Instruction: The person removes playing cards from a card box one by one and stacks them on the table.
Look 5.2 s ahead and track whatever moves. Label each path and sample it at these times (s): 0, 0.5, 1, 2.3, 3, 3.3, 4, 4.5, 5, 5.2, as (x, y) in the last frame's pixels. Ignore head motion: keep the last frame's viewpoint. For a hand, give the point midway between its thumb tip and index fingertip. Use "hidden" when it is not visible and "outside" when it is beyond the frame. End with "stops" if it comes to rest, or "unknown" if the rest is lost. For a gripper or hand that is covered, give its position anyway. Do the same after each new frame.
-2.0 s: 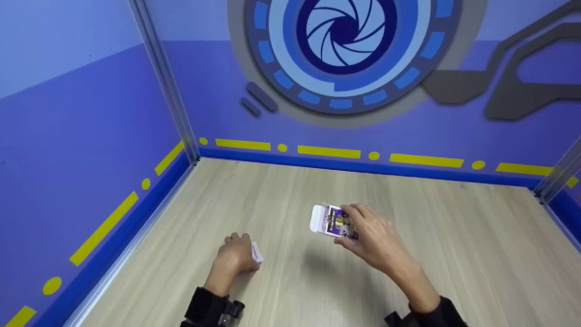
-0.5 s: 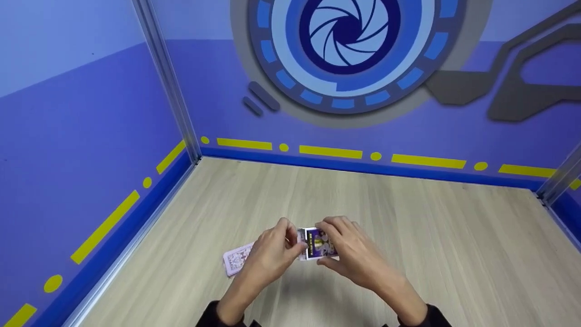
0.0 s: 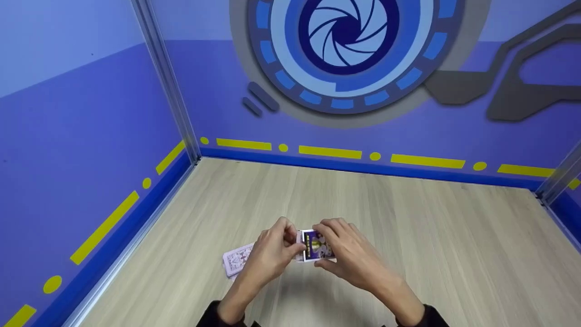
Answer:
purple card box: (318, 245) (328, 236) (331, 235) (335, 228) stops
pink patterned playing card: hidden (300, 237) (297, 238) (247, 220) (245, 249) (249, 251) (254, 256) (254, 256) (245, 261) (245, 261)
left hand: (303, 245) (300, 230) (305, 241) (248, 226) (249, 255) (248, 258) (248, 260) (249, 261) (262, 236) (282, 221)
right hand: (317, 250) (325, 242) (328, 240) (336, 234) stops

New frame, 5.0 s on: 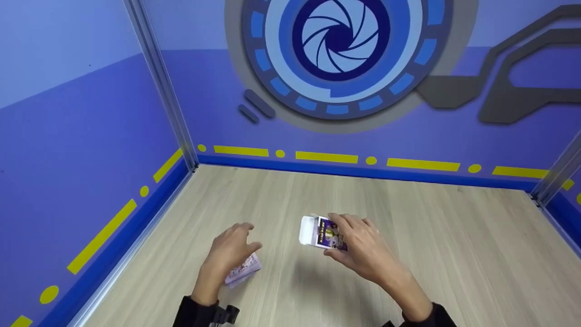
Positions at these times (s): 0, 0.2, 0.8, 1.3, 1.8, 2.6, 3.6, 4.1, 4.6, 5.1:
purple card box: (330, 233) (330, 233) (328, 239) (325, 243) (323, 246) (329, 241) (333, 236) stops
pink patterned playing card: hidden hidden hidden hidden hidden (297, 239) (268, 231) (237, 235) (240, 249) (244, 256)
left hand: (260, 242) (279, 226) (309, 238) (311, 244) (311, 247) (299, 236) (275, 235) (243, 241) (244, 257) (244, 265)
right hand: (331, 238) (331, 238) (327, 244) (324, 248) (323, 251) (326, 247) (332, 241) stops

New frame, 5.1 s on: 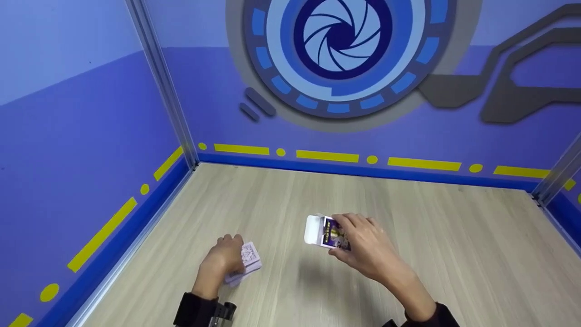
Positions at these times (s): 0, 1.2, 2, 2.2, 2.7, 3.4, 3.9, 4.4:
purple card box: (335, 233) (334, 234) (334, 234) (334, 234) (332, 236) (324, 242) (324, 243) (329, 240)
left hand: (244, 263) (247, 266) (257, 250) (273, 236) (307, 235) (312, 241) (310, 241) (305, 235)
right hand: (334, 239) (333, 239) (333, 239) (333, 239) (330, 241) (324, 247) stops

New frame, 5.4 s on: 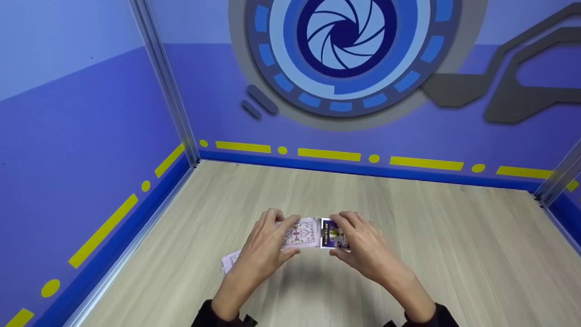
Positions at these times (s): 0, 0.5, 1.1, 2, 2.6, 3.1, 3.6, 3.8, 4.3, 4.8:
purple card box: (335, 233) (343, 225) (346, 223) (344, 224) (343, 225) (343, 225) (341, 228) (341, 228) (340, 229) (331, 237)
pink patterned playing card: (299, 233) (252, 216) (241, 237) (252, 253) (253, 256) (254, 256) (254, 257) (253, 257) (243, 262) (243, 262)
left hand: (302, 236) (257, 220) (244, 244) (249, 264) (248, 266) (246, 264) (247, 265) (248, 266) (273, 233) (312, 239)
right hand: (333, 239) (342, 231) (345, 229) (344, 230) (344, 230) (342, 231) (341, 232) (341, 232) (339, 234) (330, 241)

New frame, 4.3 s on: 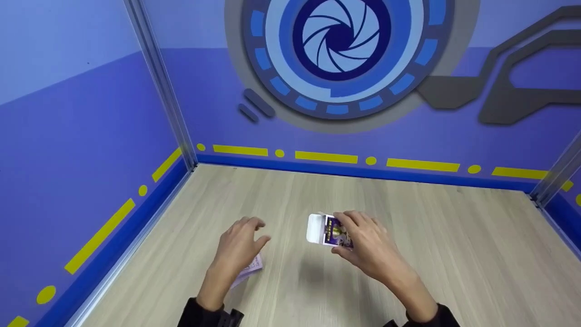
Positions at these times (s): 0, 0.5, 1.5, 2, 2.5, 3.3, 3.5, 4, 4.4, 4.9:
purple card box: (337, 232) (329, 240) (321, 246) (328, 239) (325, 240) (326, 241) (328, 240) (335, 232) stops
pink patterned playing card: hidden hidden hidden (303, 238) (301, 241) (298, 240) (296, 238) (260, 227) (243, 248) (246, 256)
left hand: (270, 236) (310, 242) (309, 245) (302, 235) (306, 236) (305, 243) (301, 239) (262, 231) (245, 254) (243, 265)
right hand: (336, 236) (327, 244) (321, 250) (326, 244) (323, 245) (323, 245) (324, 244) (333, 237) stops

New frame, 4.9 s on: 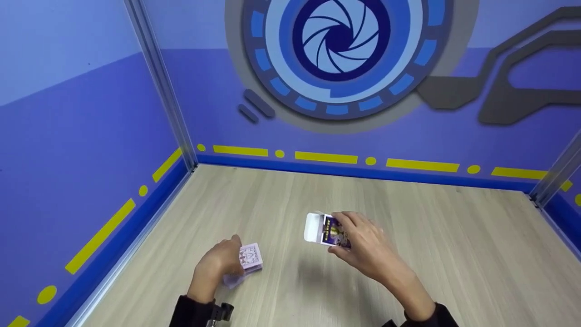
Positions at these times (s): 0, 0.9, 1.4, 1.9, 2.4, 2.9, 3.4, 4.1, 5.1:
purple card box: (335, 232) (334, 231) (334, 232) (333, 232) (332, 233) (331, 234) (328, 240) (323, 246) (329, 241)
pink patterned playing card: (246, 256) (248, 261) (252, 260) (253, 259) (252, 259) (236, 264) stops
left hand: (243, 265) (241, 268) (253, 268) (250, 266) (251, 264) (266, 235) (309, 241) (310, 246) (304, 245)

